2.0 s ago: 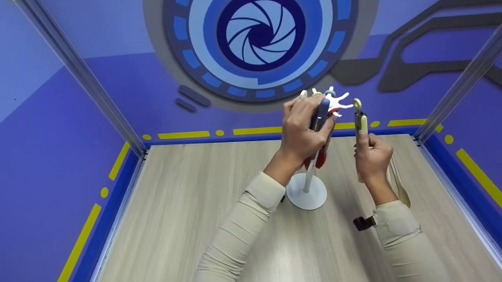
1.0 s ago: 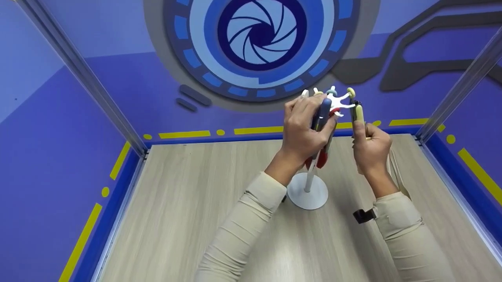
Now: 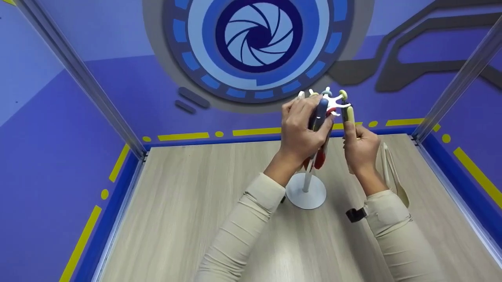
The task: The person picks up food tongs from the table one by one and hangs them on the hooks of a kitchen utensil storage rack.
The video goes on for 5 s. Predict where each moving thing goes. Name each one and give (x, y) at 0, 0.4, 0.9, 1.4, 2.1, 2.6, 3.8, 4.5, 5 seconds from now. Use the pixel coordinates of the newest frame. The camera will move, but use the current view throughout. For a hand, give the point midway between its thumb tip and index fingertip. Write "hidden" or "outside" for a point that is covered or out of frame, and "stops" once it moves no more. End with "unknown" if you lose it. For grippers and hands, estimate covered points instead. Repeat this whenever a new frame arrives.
yellow and steel tongs: (350, 130) (346, 130) (340, 131) (339, 133) stops
left hand: (331, 109) (331, 109) (331, 109) (331, 110) (331, 111) (332, 111) (334, 120) stops
right hand: (348, 135) (342, 135) (337, 137) (335, 139) (331, 142) (330, 143) (331, 144) stops

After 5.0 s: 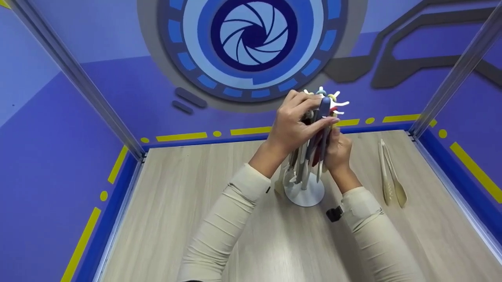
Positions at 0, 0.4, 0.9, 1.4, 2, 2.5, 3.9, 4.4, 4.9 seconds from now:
beige plastic tongs: (390, 172) (390, 172) (390, 172) (390, 172) (390, 172) (387, 169) (387, 169) (387, 164) (379, 154)
right hand: (330, 140) (331, 140) (332, 136) (347, 137) (383, 154) (389, 173) (388, 183) (390, 178) (378, 170)

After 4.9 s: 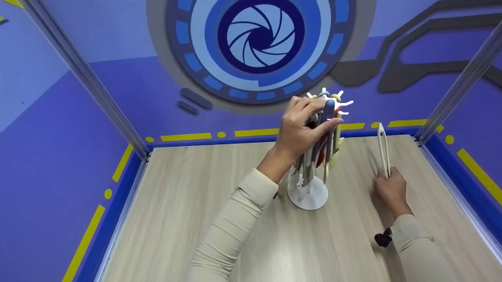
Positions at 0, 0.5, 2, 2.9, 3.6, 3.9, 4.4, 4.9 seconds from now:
beige plastic tongs: (385, 159) (369, 142) (361, 133) (351, 135) (342, 139) (336, 140) (338, 142) (342, 146)
right hand: (382, 175) (367, 161) (359, 153) (357, 153) (339, 154) stops

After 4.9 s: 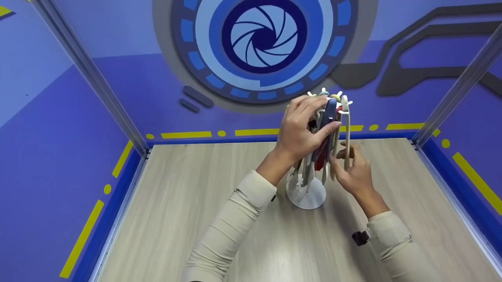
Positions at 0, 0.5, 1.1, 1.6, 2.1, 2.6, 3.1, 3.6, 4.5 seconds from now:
beige plastic tongs: (345, 139) (344, 161) stops
beige plastic tongs: (284, 179) (284, 179) (284, 179) (284, 179) (284, 179) (288, 167) (286, 166) (279, 162) (288, 127)
left hand: (336, 114) (318, 116) (270, 159) (261, 169) (284, 175) (291, 180) (284, 180) (277, 171) (278, 147)
right hand: (337, 153) (342, 149) (348, 119) (324, 107) stops

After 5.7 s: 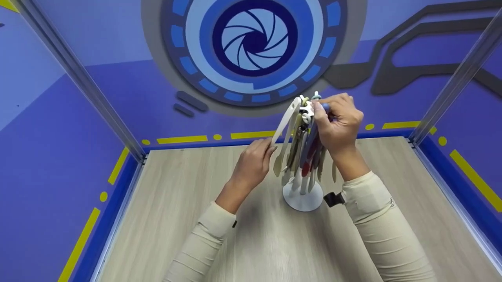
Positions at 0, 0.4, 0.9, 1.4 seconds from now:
left hand: (277, 149) (280, 147) (282, 148) (272, 157)

